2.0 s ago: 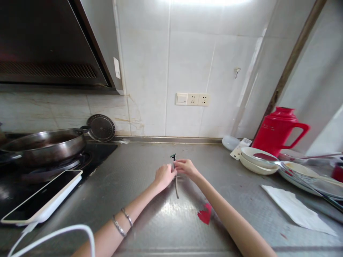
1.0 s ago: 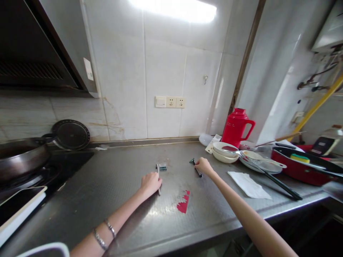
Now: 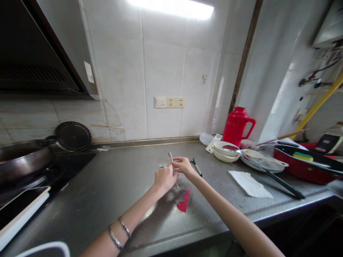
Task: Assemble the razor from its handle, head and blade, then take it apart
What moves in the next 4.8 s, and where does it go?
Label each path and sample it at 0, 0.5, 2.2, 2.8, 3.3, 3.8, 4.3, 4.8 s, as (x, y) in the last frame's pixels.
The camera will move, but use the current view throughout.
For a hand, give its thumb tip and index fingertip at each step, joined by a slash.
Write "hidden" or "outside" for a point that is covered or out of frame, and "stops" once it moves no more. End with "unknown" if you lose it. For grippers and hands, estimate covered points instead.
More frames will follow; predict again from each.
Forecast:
white toothbrush with dark bristles: (174, 169) (206, 168) (203, 172) stops
clear case of razor blades: (162, 166) (163, 167) (182, 169) (208, 164) stops
left hand: (176, 171)/(172, 171) (159, 168)/(159, 164) (179, 177)/(177, 160) (151, 166)/(152, 163) (149, 167)/(150, 165) (141, 167)/(142, 166) (135, 169)/(137, 169) (135, 170)/(137, 169)
right hand: (171, 164)/(171, 160) (204, 163)/(203, 165) (187, 176)/(182, 165) (213, 168)/(206, 161) (213, 169)/(206, 162) (203, 160)/(201, 158) (199, 170)/(198, 170) (199, 169)/(198, 167)

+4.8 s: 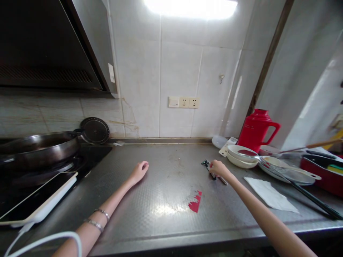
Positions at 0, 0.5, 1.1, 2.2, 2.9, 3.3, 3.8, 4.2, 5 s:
black and silver razor handle: (210, 171) (211, 172) (211, 172) (210, 171) (206, 165) (179, 161) (167, 169) (157, 172) (157, 171)
small razor head: (205, 163) (204, 163) (204, 163) (204, 163) (201, 159) (173, 154) (163, 158) (158, 162) (157, 162)
left hand: (148, 165)/(149, 165) (138, 165)/(138, 163) (139, 168)/(140, 164) (139, 168)/(140, 164) (146, 163)/(148, 163) (176, 160)/(175, 167) (167, 165)/(166, 170) (159, 170)/(156, 171) (160, 166)/(156, 172)
right hand: (211, 171)/(210, 169) (188, 166)/(187, 162) (188, 166)/(187, 167) (214, 171)/(212, 171) (211, 170)/(209, 172) (185, 168)/(183, 170) (180, 169)/(182, 175) (209, 169)/(208, 172) (216, 171)/(220, 172)

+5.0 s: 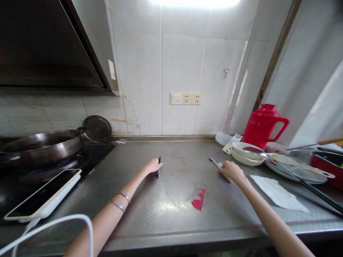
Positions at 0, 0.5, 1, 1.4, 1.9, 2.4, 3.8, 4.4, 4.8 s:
white toothbrush with dark bristles: (220, 169) (219, 169) (183, 168) (170, 170) stops
clear case of razor blades: (225, 167) (225, 167) (225, 167) (225, 167) (225, 167) (226, 166) (184, 162) (176, 166) (176, 165)
left hand: (162, 163)/(158, 169) (161, 167)/(158, 171) (162, 166)/(160, 171) (163, 167)/(160, 171) (158, 162)/(157, 167) (155, 161)/(154, 166) stops
right hand: (220, 169)/(223, 170) (218, 170)/(220, 173) (183, 168)/(185, 172) (169, 169)/(171, 170) (184, 162)/(185, 162) (225, 169)/(226, 160) (185, 166)/(183, 155) (177, 169)/(174, 159) (177, 169)/(175, 159)

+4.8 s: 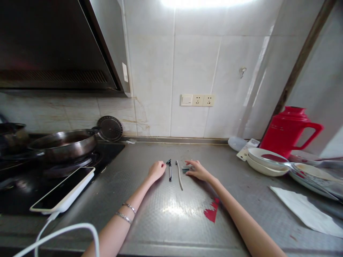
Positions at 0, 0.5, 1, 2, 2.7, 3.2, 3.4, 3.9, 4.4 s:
black and silver razor handle: (170, 171) (170, 171) (170, 171) (170, 171) (170, 171) (170, 171) (169, 170) (159, 159) (157, 163)
small razor head: (169, 161) (169, 161) (169, 161) (169, 161) (169, 161) (170, 161) (170, 158) (164, 153) (162, 159)
left hand: (164, 165)/(164, 170) (155, 163)/(152, 158) (156, 163)/(153, 159) (163, 164)/(163, 166) (168, 166)/(167, 168) (171, 168)/(169, 169) (171, 165)/(169, 167) (161, 154)/(163, 157) (163, 157)/(162, 160)
right hand: (187, 173)/(185, 162) (204, 165)/(202, 162) (204, 166)/(202, 163) (189, 173)/(186, 161) (199, 165)/(197, 160) stops

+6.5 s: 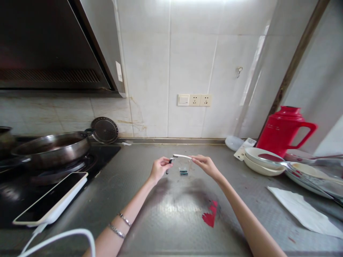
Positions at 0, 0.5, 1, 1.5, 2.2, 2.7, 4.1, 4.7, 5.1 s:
white toothbrush with dark bristles: (186, 157) (185, 160) (187, 159) (185, 160) (185, 159) (186, 160) (185, 160) (186, 155) (178, 165)
left hand: (173, 165)/(170, 163) (175, 167)/(172, 165) (176, 169)/(174, 166) (177, 169)/(174, 167) (177, 169)/(174, 166) (176, 168)/(173, 165) (177, 168)/(173, 165) (169, 160)/(169, 160) (167, 160)/(171, 163)
right hand: (193, 160)/(188, 158) (193, 162)/(189, 159) (194, 161)/(189, 158) (193, 161)/(189, 158) (193, 161)/(190, 158) (193, 162)/(189, 160) (192, 163)/(188, 160) (188, 163)/(187, 158) (180, 176)/(180, 166)

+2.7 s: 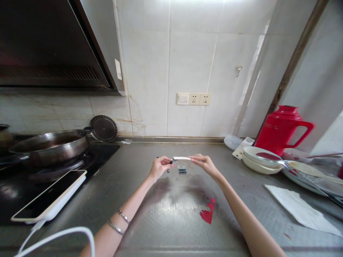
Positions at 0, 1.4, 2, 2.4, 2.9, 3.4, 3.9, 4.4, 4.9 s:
white toothbrush with dark bristles: (185, 158) (184, 158) (185, 153) (177, 164) (176, 169) (179, 165) (175, 167) (174, 172) (179, 167)
left hand: (175, 166)/(172, 164) (175, 166)/(172, 163) (168, 158)/(167, 158) (166, 158)/(169, 161) (168, 159)/(170, 160) (171, 162)/(171, 161) stops
right hand: (192, 160)/(188, 158) (191, 161)/(187, 158) (187, 161)/(186, 156) (179, 174)/(178, 164) (177, 177)/(178, 168) (179, 177)/(181, 167) (175, 178)/(177, 167) (175, 182)/(177, 171) (179, 179)/(180, 168)

